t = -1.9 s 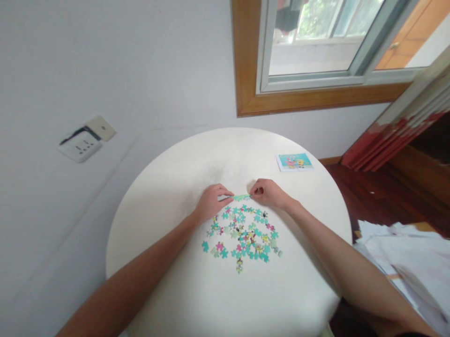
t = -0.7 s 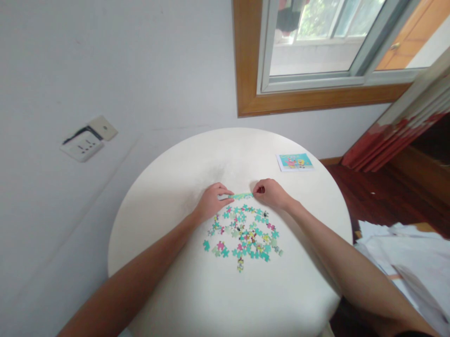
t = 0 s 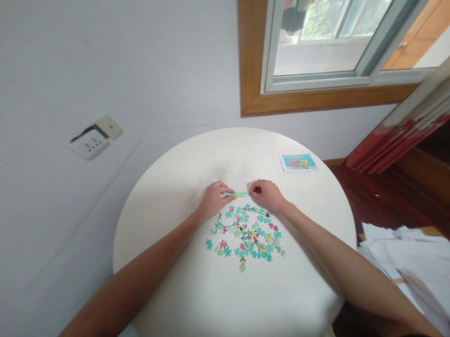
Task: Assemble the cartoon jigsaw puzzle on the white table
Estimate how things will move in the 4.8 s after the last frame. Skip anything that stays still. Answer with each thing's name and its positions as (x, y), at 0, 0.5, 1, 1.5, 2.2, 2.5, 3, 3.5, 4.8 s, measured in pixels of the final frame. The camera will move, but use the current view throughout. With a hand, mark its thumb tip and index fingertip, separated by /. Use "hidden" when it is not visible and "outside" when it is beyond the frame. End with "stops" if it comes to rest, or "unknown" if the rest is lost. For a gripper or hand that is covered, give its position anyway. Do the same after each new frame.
small green puzzle piece: hidden hidden hidden hidden hidden hidden hidden (247, 211) (254, 197)
left hand: (236, 196)/(235, 194) (233, 197)/(232, 191) (231, 198)/(231, 194) (232, 195)/(231, 192) (231, 192)/(230, 191) (229, 190)/(230, 191) (229, 190)/(229, 192) (229, 191)/(229, 191) (235, 197)/(236, 195)
right hand: (253, 192)/(251, 195) (257, 191)/(256, 195) (254, 192)/(252, 195) (253, 191)/(251, 193) (254, 191)/(252, 193) (255, 191)/(252, 193) (261, 221)/(261, 225) (263, 222)/(260, 228) (257, 196)/(254, 198)

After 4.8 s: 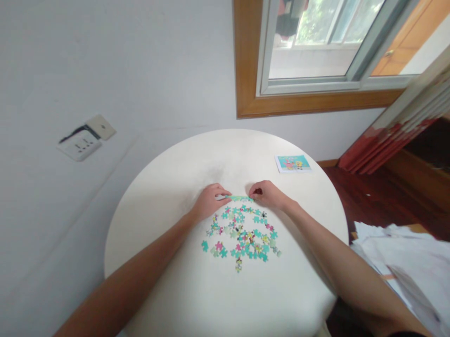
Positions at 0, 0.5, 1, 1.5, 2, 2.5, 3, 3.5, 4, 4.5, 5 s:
left hand: (231, 199)/(232, 196) (231, 199)/(232, 196) (231, 199)/(232, 196) (231, 199)/(232, 196) (229, 196)/(229, 193) (223, 199)/(223, 194) (223, 197)/(223, 194) stops

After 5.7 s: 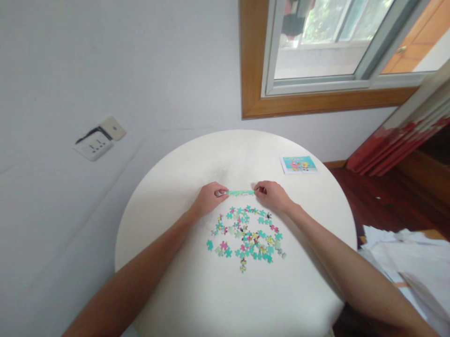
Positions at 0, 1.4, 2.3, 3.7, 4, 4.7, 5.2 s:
small teal puzzle piece: hidden hidden hidden hidden (272, 247) (276, 192) (258, 190)
right hand: (257, 193)/(255, 193) (259, 192)/(256, 194) (272, 240)/(269, 243) (282, 252)/(272, 247) (279, 253)/(271, 252) (276, 188)/(276, 192) (258, 188)/(257, 191)

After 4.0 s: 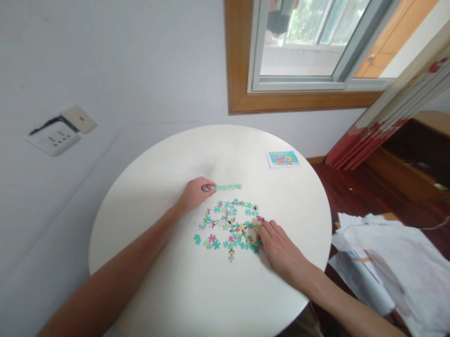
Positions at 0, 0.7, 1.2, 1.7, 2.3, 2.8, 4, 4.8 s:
small teal puzzle piece: (259, 237) (262, 184) (244, 184) stops
right hand: (265, 242)/(258, 242) (262, 180)/(261, 184) (245, 182)/(244, 185) stops

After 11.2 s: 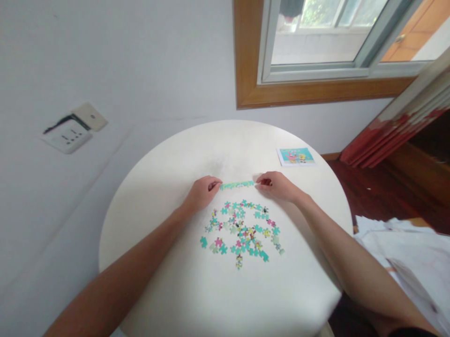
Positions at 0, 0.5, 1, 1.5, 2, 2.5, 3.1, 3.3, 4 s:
turquoise puzzle piece: (265, 216) (265, 216) (265, 216) (265, 216) (265, 216) (265, 213) (263, 212) (260, 209) (248, 194)
right hand: (259, 186)/(257, 186) (259, 187)/(257, 186) (268, 215)/(264, 218) (270, 214)/(265, 218) (274, 209)/(270, 215) (272, 209)/(270, 213) (271, 214)/(266, 215) (269, 211)/(264, 215) (249, 193)/(243, 192)

